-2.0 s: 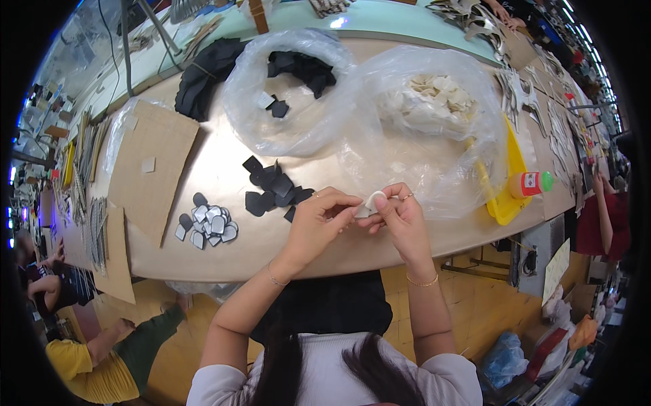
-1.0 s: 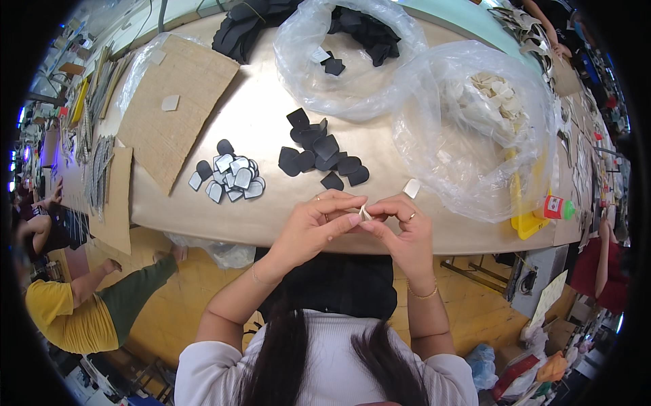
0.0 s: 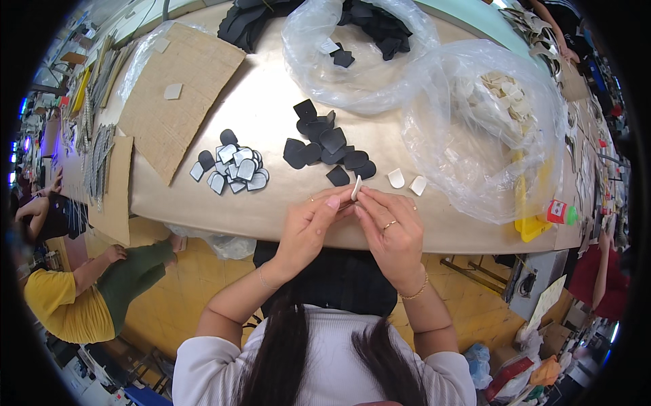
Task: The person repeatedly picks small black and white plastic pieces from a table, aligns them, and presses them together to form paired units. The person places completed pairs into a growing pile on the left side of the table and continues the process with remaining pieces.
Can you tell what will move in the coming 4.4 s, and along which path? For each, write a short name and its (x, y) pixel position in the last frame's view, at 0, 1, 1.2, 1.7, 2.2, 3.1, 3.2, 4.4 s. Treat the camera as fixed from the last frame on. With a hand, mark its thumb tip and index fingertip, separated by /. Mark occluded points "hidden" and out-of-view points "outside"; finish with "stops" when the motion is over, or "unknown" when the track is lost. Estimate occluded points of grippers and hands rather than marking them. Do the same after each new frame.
white rounded piece: (356, 188) (355, 203) (376, 173) (387, 150) stops
white rounded piece: hidden hidden hidden hidden (401, 209) (411, 211) (414, 208) (418, 196)
white rounded piece: (418, 185) (418, 185) (418, 185) (418, 185) (405, 207) (370, 220) (370, 219) (378, 217)
left hand: (335, 197)/(354, 189) (346, 210)/(348, 204) (367, 184)/(368, 175) (410, 194)/(412, 177) (394, 216)/(404, 203) (359, 212)/(367, 214) (360, 214)/(368, 213) (366, 231)/(375, 213)
right hand: (357, 210)/(361, 194) (396, 213)/(398, 208) (425, 209)/(425, 212) (435, 206)/(432, 203) (420, 221)/(427, 210) (417, 214)/(422, 208) (422, 210)/(425, 203) (379, 224)/(375, 222)

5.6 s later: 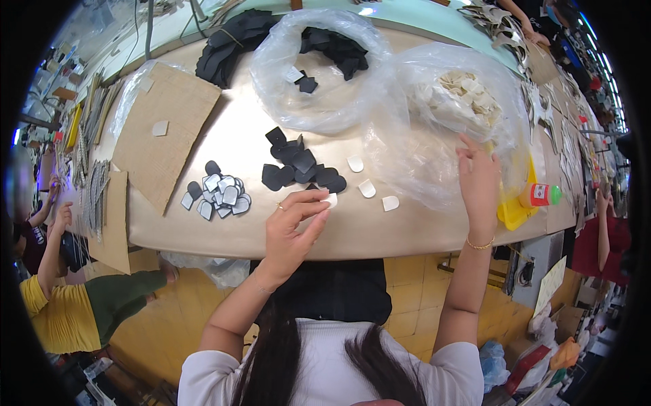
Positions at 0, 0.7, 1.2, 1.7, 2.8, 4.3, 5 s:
white rounded piece: (330, 200) (351, 207) (303, 190) (318, 166) (336, 244) (340, 243) (335, 254)
black rounded piece: hidden hidden hidden (296, 156) (333, 244) (340, 243) (334, 252)
left hand: (323, 213)/(326, 204) (344, 229)/(344, 216) (291, 146)/(289, 139) (293, 148)/(286, 150) (317, 268)/(323, 251) (334, 254)/(335, 239) (324, 244)/(330, 247)
right hand: (457, 156)/(463, 136) (357, 209)/(356, 204) (304, 184)/(301, 182) (318, 152)/(315, 156) (337, 237)/(344, 239) (343, 248)/(343, 235) (341, 256)/(338, 245)

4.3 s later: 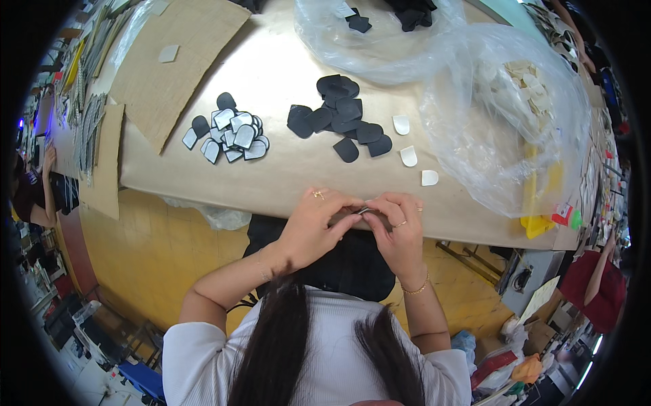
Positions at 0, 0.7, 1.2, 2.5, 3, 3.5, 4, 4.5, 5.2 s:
white rounded piece: (364, 210) (360, 224) (361, 229) (402, 206) (398, 198) (391, 191) (355, 207) stops
black rounded piece: (363, 210) (358, 221) (358, 226) (245, 143) stops
black rounded piece: (320, 119) (320, 119) (320, 119) (320, 119) (325, 122) (355, 195) (352, 204) (352, 204) (357, 204)
left hand: (356, 221)/(360, 205) (350, 210)/(355, 215) (350, 212)/(358, 218) (253, 132)/(242, 115) (325, 128)/(314, 120) (350, 206)/(348, 194) (332, 233)/(336, 217) (336, 240)/(345, 217) (340, 232)/(348, 207)
right hand: (365, 215)/(369, 202) (364, 227)/(366, 215) (361, 233)/(369, 217) (394, 211)/(403, 209) (389, 202)/(393, 189) (393, 191)/(393, 182) (361, 203)/(366, 202) (357, 203)/(363, 202) (369, 200)/(378, 187)

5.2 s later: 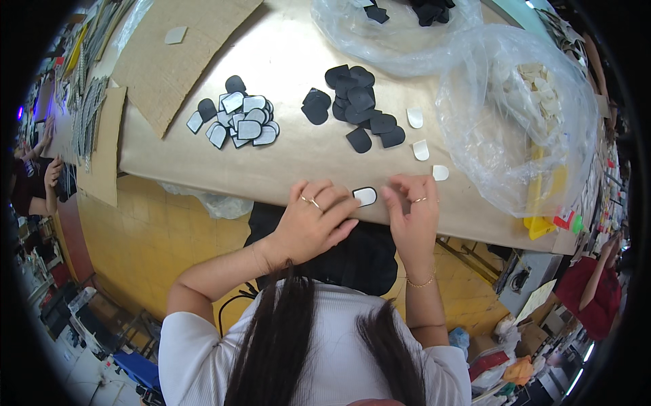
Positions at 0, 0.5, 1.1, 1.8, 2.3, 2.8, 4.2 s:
white rounded piece: (365, 196) (368, 202) (369, 218) (377, 205) (400, 197) (396, 192) (360, 190)
black rounded piece: (365, 196) (368, 203) (368, 215) (374, 204) (334, 180) hidden (247, 131)
black rounded piece: (315, 98) (315, 98) (315, 98) (315, 98) (315, 98) (316, 96) (358, 190)
left hand: (347, 224)/(356, 198) (358, 212)/(365, 192) (359, 207)/(368, 207) (361, 197)/(366, 196) (313, 179)/(318, 174) (315, 112)/(316, 95) (340, 218)/(345, 203)
right hand: (378, 192)/(387, 180) (369, 207)/(371, 187) (369, 222)/(373, 204) (375, 215)/(387, 202) (401, 203)/(408, 204) (390, 202)/(401, 188) (368, 185)/(371, 182)

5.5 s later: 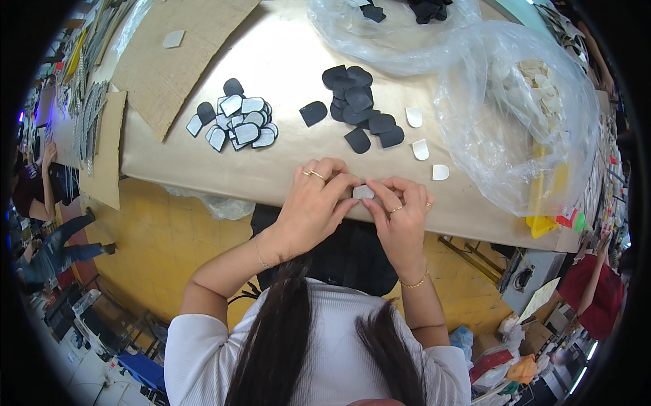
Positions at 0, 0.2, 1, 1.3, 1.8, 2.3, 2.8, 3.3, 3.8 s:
white rounded piece: (362, 192) (364, 198) (368, 215) (402, 206) (390, 186) (394, 186) (366, 191) (365, 189) (396, 185)
black rounded piece: (362, 193) (363, 198) (368, 210) (269, 140) (241, 128) stops
black rounded piece: (313, 113) (313, 113) (313, 113) (313, 113) (316, 110) (367, 190) stops
left hand: (351, 203)/(357, 180) (355, 205)/(358, 192) (356, 200)/(362, 201) (254, 140)/(256, 133) (311, 118)/(307, 103) (359, 190)/(365, 177) (338, 219)/(348, 203) (343, 224)/(356, 198) (343, 221)/(358, 195)
right hand: (365, 202)/(369, 180) (366, 204)/(369, 185) (367, 217)/(373, 211) (399, 210)/(405, 202) (395, 188)/(396, 178) (407, 186)/(411, 181) (370, 188)/(378, 183) (369, 187)/(377, 179) (391, 185)/(402, 175)

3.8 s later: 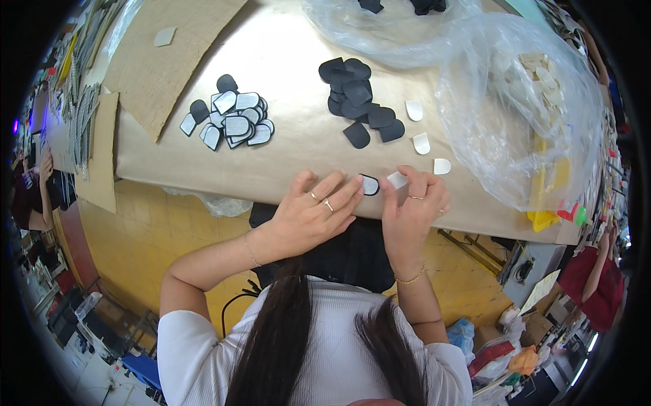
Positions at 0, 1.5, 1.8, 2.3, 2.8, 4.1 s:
white rounded piece: (421, 143) (421, 143) (421, 143) (421, 143) (421, 143) (387, 156)
white rounded piece: (397, 180) (369, 179) (364, 180) (363, 179) (368, 178) hidden
black rounded piece: (368, 185) (238, 125) (238, 125) (238, 125) (238, 125) hidden
black rounded piece: (356, 135) (356, 135) (356, 135) (356, 135) (368, 178) (241, 127)
left hand: (343, 217)/(358, 191) (341, 210)/(349, 192) (345, 213)/(352, 191) (349, 215)/(359, 186) (361, 194)/(368, 170) (368, 127)/(371, 117)
right hand: (391, 180)/(403, 169) (375, 175)/(378, 176) (370, 175)/(374, 176) (367, 174)/(375, 175) (423, 159)/(436, 149) (386, 161)/(387, 149)

